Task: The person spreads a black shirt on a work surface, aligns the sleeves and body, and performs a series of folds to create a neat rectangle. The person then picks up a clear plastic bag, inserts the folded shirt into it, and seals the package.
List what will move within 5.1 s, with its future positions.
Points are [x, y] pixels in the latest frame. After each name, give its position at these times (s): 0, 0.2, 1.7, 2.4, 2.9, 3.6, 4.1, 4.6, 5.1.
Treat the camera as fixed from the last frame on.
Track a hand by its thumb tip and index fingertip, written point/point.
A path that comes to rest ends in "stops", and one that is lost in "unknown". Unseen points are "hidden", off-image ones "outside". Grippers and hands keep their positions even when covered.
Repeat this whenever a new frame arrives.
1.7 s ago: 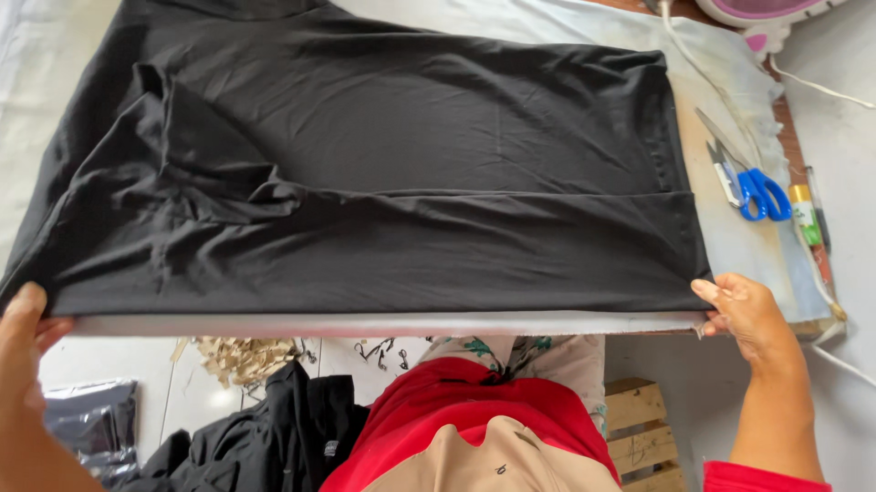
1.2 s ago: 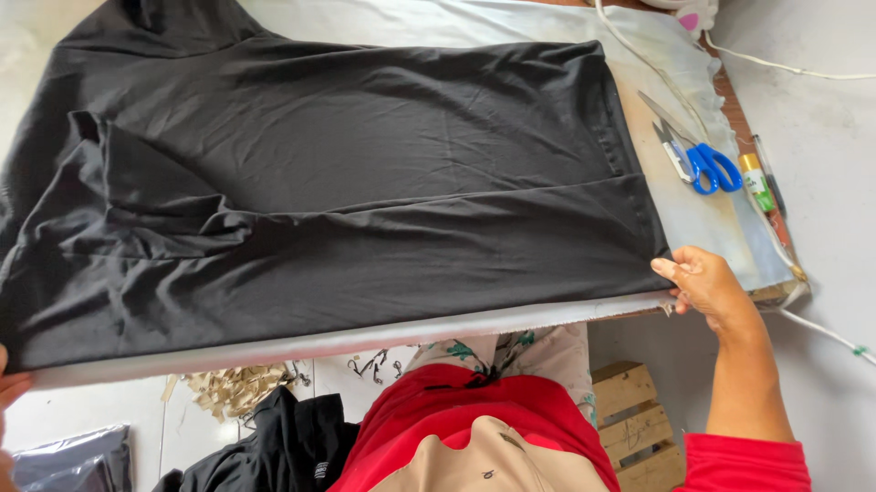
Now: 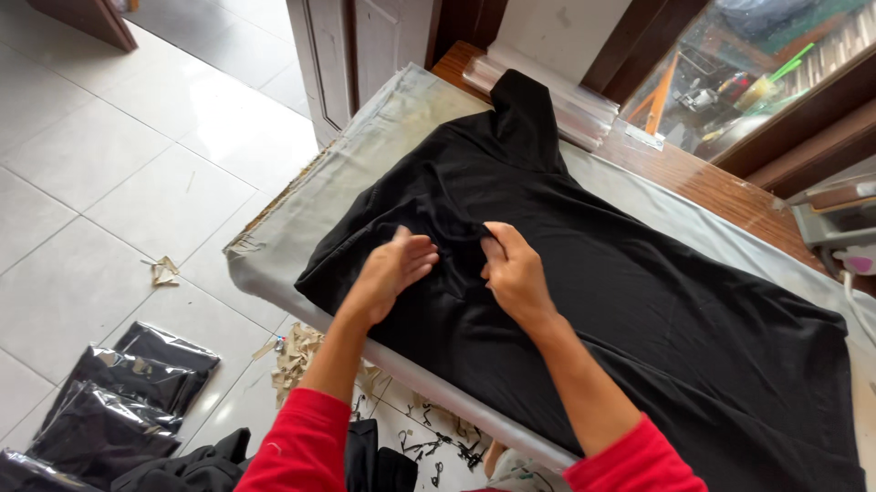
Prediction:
black shirt: [561, 294] [557, 298] [556, 311] [554, 291] [601, 315] [568, 292] [563, 286] [592, 292] [607, 303]
left hand: [405, 238]/[430, 248] [369, 221]/[418, 237] [466, 297]/[464, 264] [566, 384]/[584, 349] [598, 466]/[630, 419] [572, 265]/[573, 242] [619, 235]/[620, 223] [655, 230]/[653, 231] [675, 255]/[665, 235]
right hand: [487, 250]/[476, 237] [507, 347]/[492, 348] [498, 338]/[504, 315] [810, 464]/[825, 455] [805, 484]/[840, 478] [626, 316]/[630, 292] [817, 311]/[811, 320] [863, 317]/[849, 318] [800, 366]/[835, 352]

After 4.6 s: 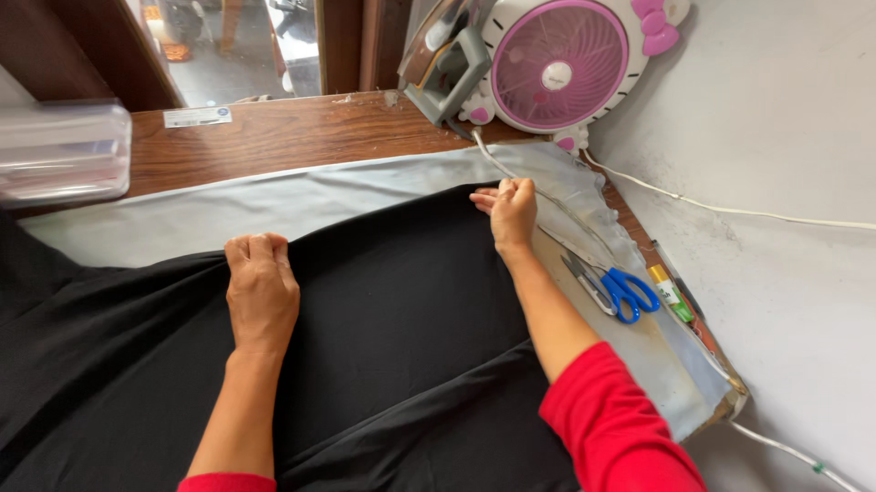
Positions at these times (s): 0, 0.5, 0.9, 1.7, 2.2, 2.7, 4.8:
black shirt: [274, 376] [304, 367] [241, 417] [215, 416] [216, 422] [223, 431] outside
left hand: [280, 253]/[280, 254] [327, 257]/[309, 233] outside outside outside outside outside
right hand: [510, 184]/[505, 187] [500, 265]/[512, 232] [472, 204]/[464, 190] [497, 216]/[493, 206] [489, 218]/[484, 207] [477, 220]/[472, 202] [586, 385]/[558, 366]

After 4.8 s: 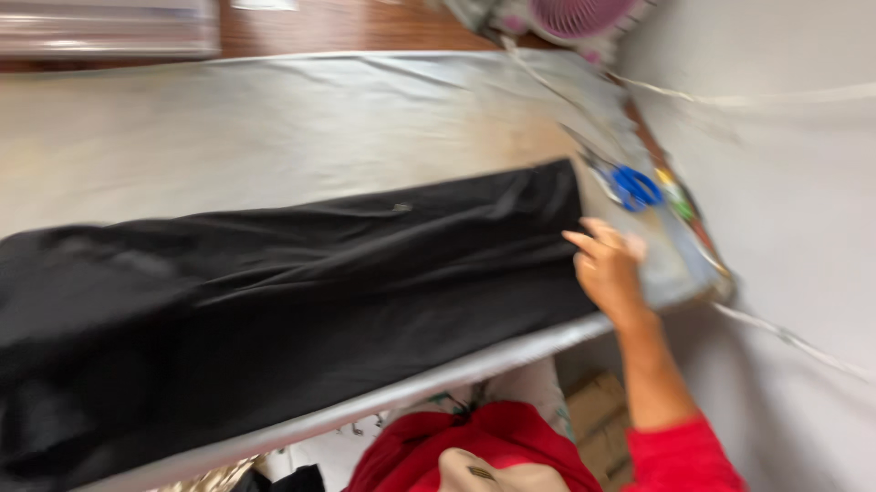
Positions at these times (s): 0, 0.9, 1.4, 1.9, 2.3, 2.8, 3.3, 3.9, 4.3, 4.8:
black shirt: [274, 314] [259, 298] [238, 304] [241, 306] [270, 326] [265, 325] [302, 291] [317, 297] [300, 305] [301, 307]
loose white thread: hidden hidden hidden hidden hidden [63, 258] [63, 258] [70, 269] [62, 253] [108, 242]
left hand: [13, 317]/[29, 300] outside outside outside outside outside outside [22, 284]/[13, 257] [17, 285]/[13, 259] [26, 284]/[19, 256]
right hand: [589, 262]/[566, 245] [56, 92]/[46, 93] [77, 44]/[74, 45] [106, 32]/[103, 31] [49, 275]/outside [166, 350]/[138, 315] [171, 372]/[134, 345] [91, 267]/[39, 269] [120, 215]/[98, 220] [183, 171]/[196, 173]

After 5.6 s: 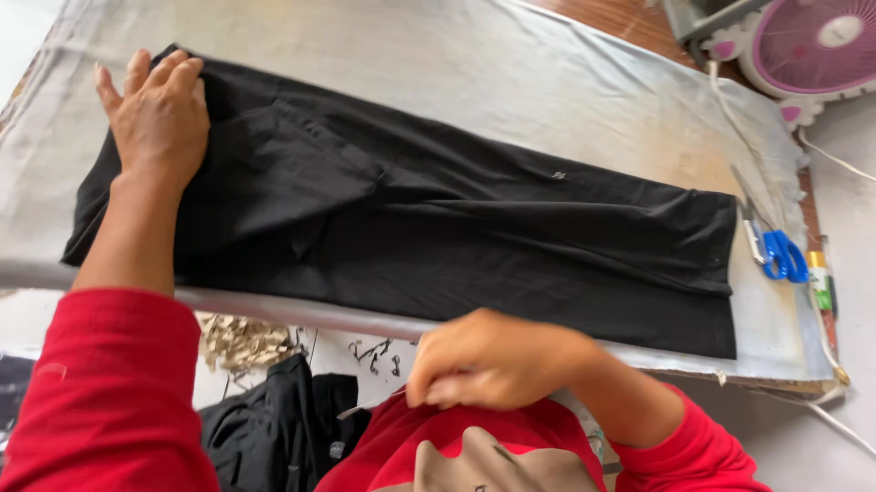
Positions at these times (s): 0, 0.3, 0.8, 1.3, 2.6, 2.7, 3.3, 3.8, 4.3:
black shirt: [404, 219] [408, 230] [414, 234] [447, 242] [480, 239] [477, 241] [412, 229] [455, 230] [456, 231]
left hand: [203, 88]/[208, 69] [219, 101]/[224, 92] [203, 123]/[205, 97] [354, 182]/[356, 154] [482, 155]/[469, 159] [480, 152]/[465, 157] [571, 255]/[569, 214] [193, 227]/[178, 208] [173, 214]/[156, 222]
right hand: [443, 405]/[426, 412] [551, 213]/[537, 215] [570, 182]/[567, 192] [683, 303]/[681, 291] [733, 221]/[727, 232] [734, 218]/[729, 229] [653, 216]/[687, 203] [519, 160]/[520, 146] [320, 153]/[327, 144]

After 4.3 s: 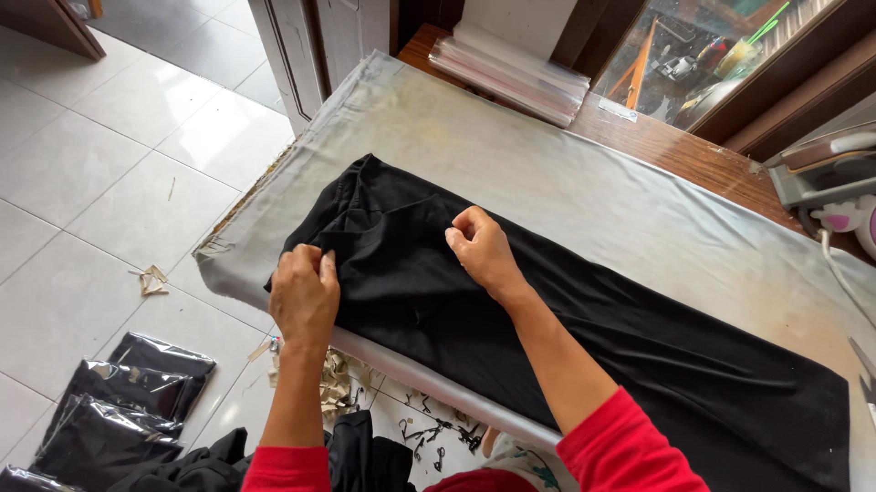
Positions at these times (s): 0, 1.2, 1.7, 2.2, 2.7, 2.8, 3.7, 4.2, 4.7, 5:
black shirt: [547, 328] [536, 321] [529, 309] [528, 304] [523, 310] [532, 315] [487, 308] [561, 334] [558, 335] [547, 328]
left hand: [333, 261]/[320, 264] [383, 163]/[362, 171] [375, 147]/[367, 136] [422, 207]/[415, 188] [352, 234]/[333, 209] [378, 225]/[354, 193] [507, 302]/[511, 269] [542, 337]/[552, 313] [549, 352]/[550, 320] [549, 352]/[559, 311]
right hand: [449, 239]/[455, 233] [405, 253]/[402, 222] [406, 257]/[400, 221] [438, 241]/[468, 210] [465, 256]/[504, 231] [464, 256]/[503, 231] [808, 433]/[815, 413] [823, 452]/[824, 465] [803, 413]/[826, 399] [784, 376]/[815, 373]

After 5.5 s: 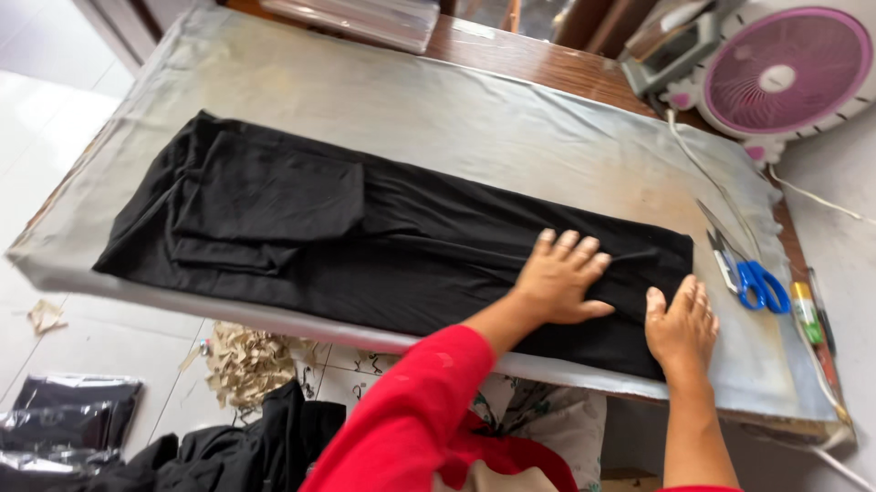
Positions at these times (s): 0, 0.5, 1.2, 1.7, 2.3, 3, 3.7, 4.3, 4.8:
black shirt: [404, 253] [407, 250] [444, 257] [437, 254] [433, 258] [429, 264] [374, 242] [370, 234] [322, 244]
left hand: [610, 319]/[607, 266] [649, 316]/[651, 295] [237, 221]/[222, 205] [210, 221]/[207, 229] [47, 393]/[38, 406] [640, 316]/[633, 281] [537, 216]/[571, 212] [588, 277]/[571, 242] [491, 196]/[501, 211]
right hand: [654, 296]/[695, 287] [674, 308]/[699, 301] [682, 311]/[708, 303] [688, 317]/[710, 312] unknown

